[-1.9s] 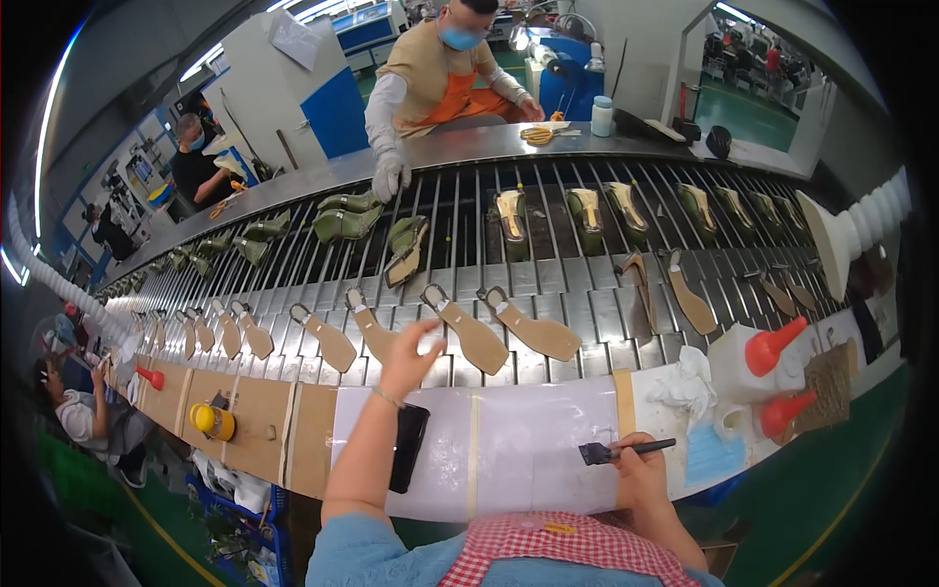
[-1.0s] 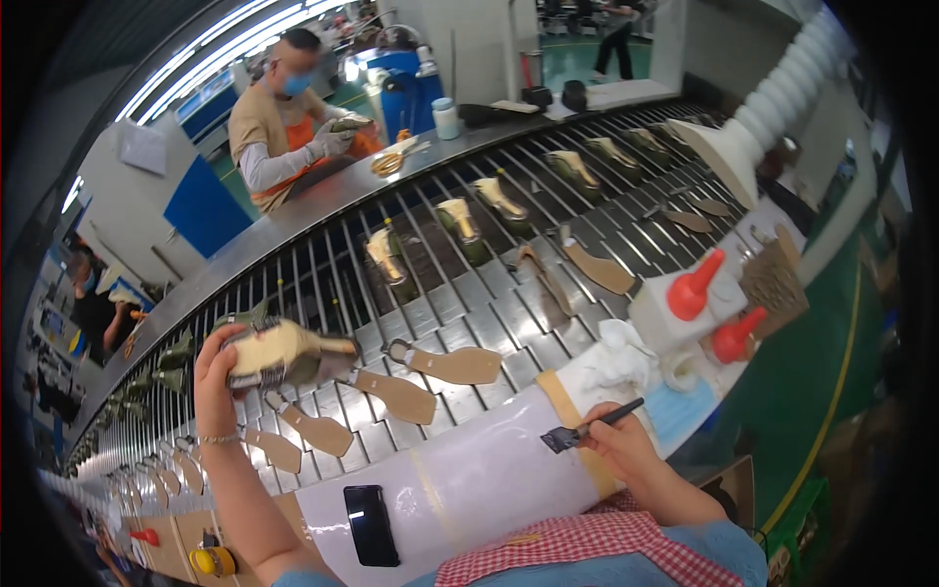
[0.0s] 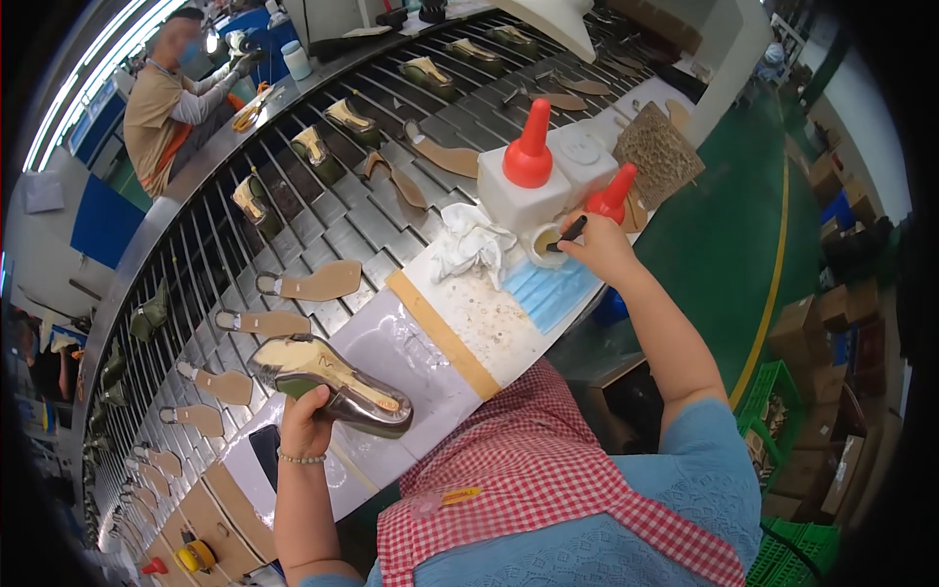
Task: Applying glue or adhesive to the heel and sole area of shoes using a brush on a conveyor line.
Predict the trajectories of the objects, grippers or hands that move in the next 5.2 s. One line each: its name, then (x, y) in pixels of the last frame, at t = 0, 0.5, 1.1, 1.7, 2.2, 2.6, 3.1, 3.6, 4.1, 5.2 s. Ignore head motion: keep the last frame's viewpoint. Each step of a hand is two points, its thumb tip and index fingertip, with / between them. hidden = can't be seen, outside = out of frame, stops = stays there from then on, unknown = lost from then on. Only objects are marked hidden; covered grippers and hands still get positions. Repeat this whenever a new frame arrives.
black glue brush: (568, 235) (579, 231) (590, 234) (491, 403) (490, 427) (485, 440) (498, 377) (466, 432) (467, 425) (556, 249)
green wedge-heeled shoe: (332, 384) (340, 383) (407, 422) (428, 420) (422, 427) (418, 433) (345, 424) (390, 449) (398, 460) (378, 455)
left hand: (328, 390)/(324, 361) (383, 382)/(330, 356) (458, 411)/(386, 372) (464, 417)/(404, 385) (460, 420)/(402, 395) (456, 420)/(399, 395) (370, 442)/(365, 386) (425, 477)/(427, 428) (429, 488)/(433, 436) (379, 478)/(386, 423)
right hand: (565, 245)/(569, 232) (570, 241)/(574, 232) (609, 229)/(599, 233) (476, 426)/(474, 407) (473, 445)/(476, 426) (470, 455)/(470, 441) (499, 380)/(494, 358) (444, 442)/(443, 422) (450, 444)/(446, 424) (548, 262)/(556, 248)

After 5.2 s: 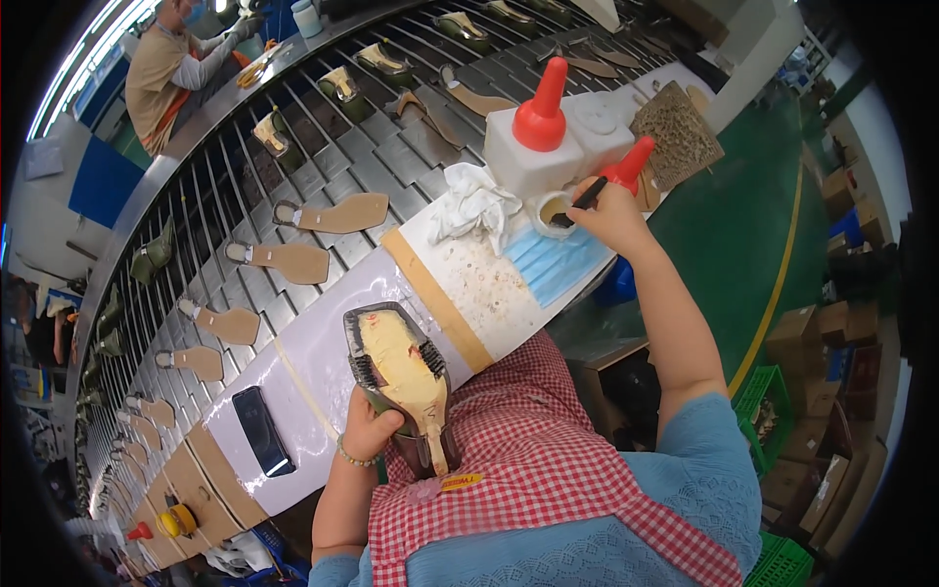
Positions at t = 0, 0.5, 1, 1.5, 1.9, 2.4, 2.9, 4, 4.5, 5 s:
black glue brush: (581, 201) (586, 212) (608, 263) (503, 400) (509, 433) (507, 442) (506, 345) (434, 386) (431, 399) (444, 345)
green wedge-heeled shoe: (402, 384) (374, 382) (415, 376) (417, 388) (415, 395) (415, 400) (338, 402) (377, 432) (374, 432) (268, 368)
left hand: (395, 417)/(402, 362) (350, 399)/(369, 355) (382, 352)/(411, 333) (393, 374)/(411, 348) (393, 380)/(411, 354) (393, 384)/(413, 358) (376, 415)/(337, 372) (418, 452)/(366, 408) (418, 453)/(357, 407) (238, 353)/(248, 332)
right hand: (573, 213)/(581, 201) (600, 201)/(593, 216) (628, 256)/(609, 251) (487, 426)/(483, 407) (494, 457)/(488, 438) (489, 461)/(487, 444) (518, 345)/(503, 330) (416, 399)/(418, 389) (413, 408)/(414, 394) (434, 351)/(436, 336)

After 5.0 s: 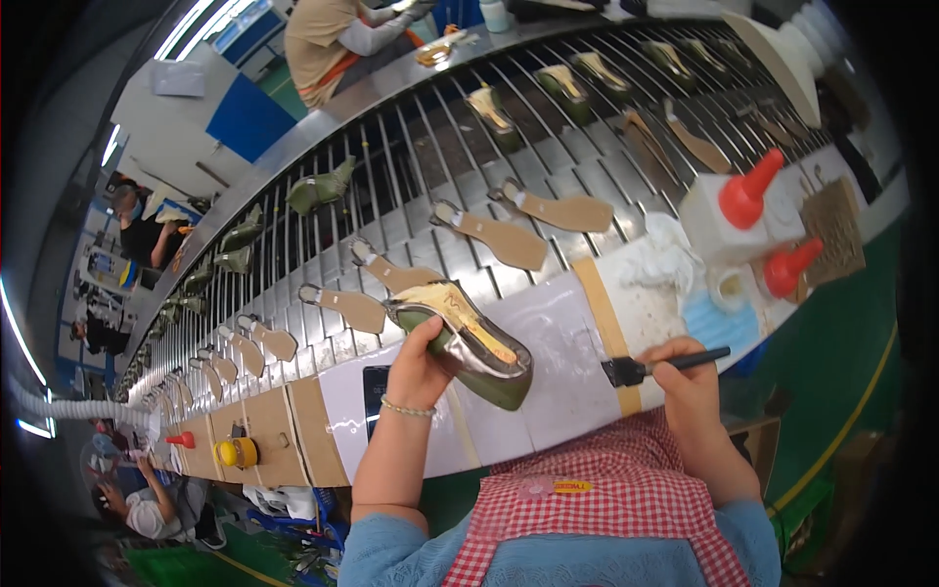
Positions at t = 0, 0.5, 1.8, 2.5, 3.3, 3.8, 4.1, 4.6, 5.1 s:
black glue brush: (663, 364) (647, 315) (685, 293) (735, 295) (749, 302) (700, 413) (633, 452) (632, 463) (662, 431)
green wedge-heeled shoe: (462, 340) (385, 141) (427, 143) stops
green wedge-heeled shoe: (320, 188) (320, 188) (279, 223) (450, 346) (524, 399) (571, 418) (567, 423) (563, 429) (506, 413)
left hand: (435, 317)/(447, 299) (393, 158)/(388, 135) (269, 230)/(265, 218) (450, 355)/(428, 312) (559, 401)/(515, 345) (576, 421)/(546, 377) (578, 429)/(546, 386) (570, 426)/(543, 391) (534, 428)/(539, 370)
right hand: (653, 368)/(658, 354) (640, 318)/(647, 307) (678, 295)/(687, 281) (731, 304)/(738, 292) (757, 297)/(749, 300) (701, 421)/(702, 395) (617, 463)/(619, 444) (603, 478)/(613, 461) (664, 440)/(662, 414)

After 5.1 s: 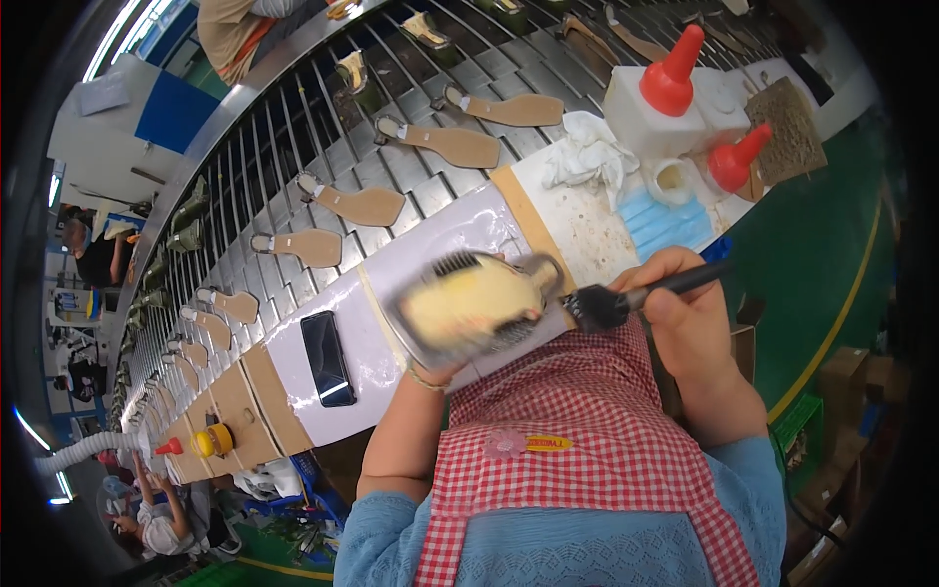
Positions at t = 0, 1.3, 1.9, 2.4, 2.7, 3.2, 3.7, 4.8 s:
black glue brush: (646, 295) (603, 374) (637, 337) (693, 185) (691, 186) (701, 201) (688, 287) (568, 414)
green wedge-heeled shoe: (469, 305) (519, 340) (518, 340) (478, 338) (477, 338) (455, 330) (501, 334) (505, 360)
left hand: (506, 324)/(499, 263) (474, 392)/(539, 326) (476, 380)/(529, 327) (460, 333)/(486, 321) (454, 332)/(484, 324) (395, 339)/(476, 304) (437, 303)/(522, 303) (443, 326)/(528, 329)
right hand: (649, 303)/(641, 277) (573, 388)/(578, 367) (627, 353)/(629, 327) (686, 195)/(694, 182) (683, 197)/(690, 183) (711, 192)/(701, 196) (705, 285)/(693, 268) (545, 446)/(546, 424)

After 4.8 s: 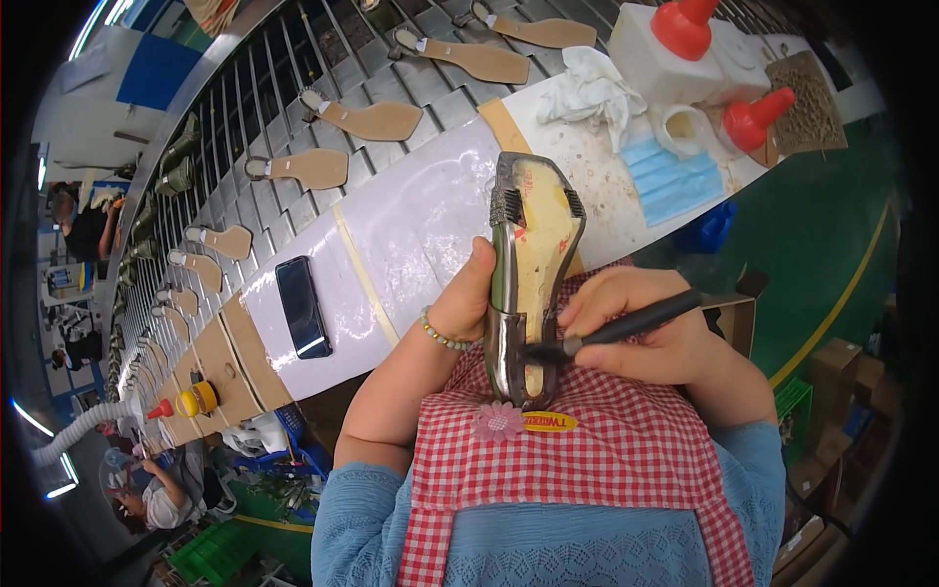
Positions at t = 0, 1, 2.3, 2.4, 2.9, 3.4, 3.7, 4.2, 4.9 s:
black glue brush: (612, 330) (603, 248) (566, 272) (564, 286) (581, 229) (544, 161) (534, 143) (536, 163) (587, 291)
green wedge-heeled shoe: (530, 276) (454, 313) (455, 330) (454, 330) (358, 242) (245, 75) (287, 49) (315, 36) (315, 36)
left hand: (464, 233)/(552, 246) (482, 303)/(437, 279) (479, 321)/(438, 301) (480, 320)/(433, 299) (270, 234)/(358, 182) (227, 77)/(231, 61) (280, 46)/(281, 35) (229, 64)/(214, 49) outside
right hand: (586, 368)/(587, 341) (583, 257)/(588, 236) (541, 283)/(547, 273) (540, 288)/(545, 275) (573, 237)/(579, 217) (537, 169)/(547, 154) (526, 144)/(538, 135) (531, 168)/(540, 155) (603, 305)/(610, 262)

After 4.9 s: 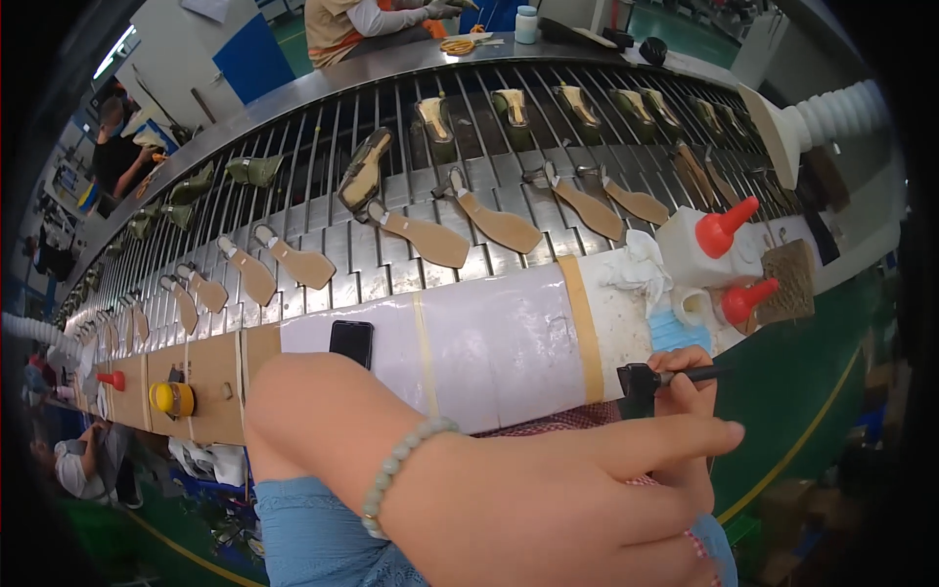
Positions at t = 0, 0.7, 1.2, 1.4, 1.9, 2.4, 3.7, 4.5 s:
black glue brush: (669, 377) (615, 289) (621, 279) (633, 297) (733, 312) (707, 309) (674, 392) (637, 418)
green wedge-heeled shoe: (365, 172) (367, 174) (355, 143) (393, 208) (463, 342) (486, 312) (563, 398) (565, 404)
left hand: outside/(621, 581) (368, 201)/(346, 185) (329, 136)/(330, 125) (346, 163)/(367, 158) (460, 304)/(447, 299) (488, 311)/(483, 284) (571, 396)/(554, 352) (574, 407)/(553, 360)
right hand: (680, 382)/(680, 364) (626, 286)/(616, 287) (636, 280)/(620, 279) (643, 296)/(631, 291) (720, 316)/(728, 310) (701, 316)/(708, 307) (669, 398)/(672, 379) (614, 434)/(624, 418)

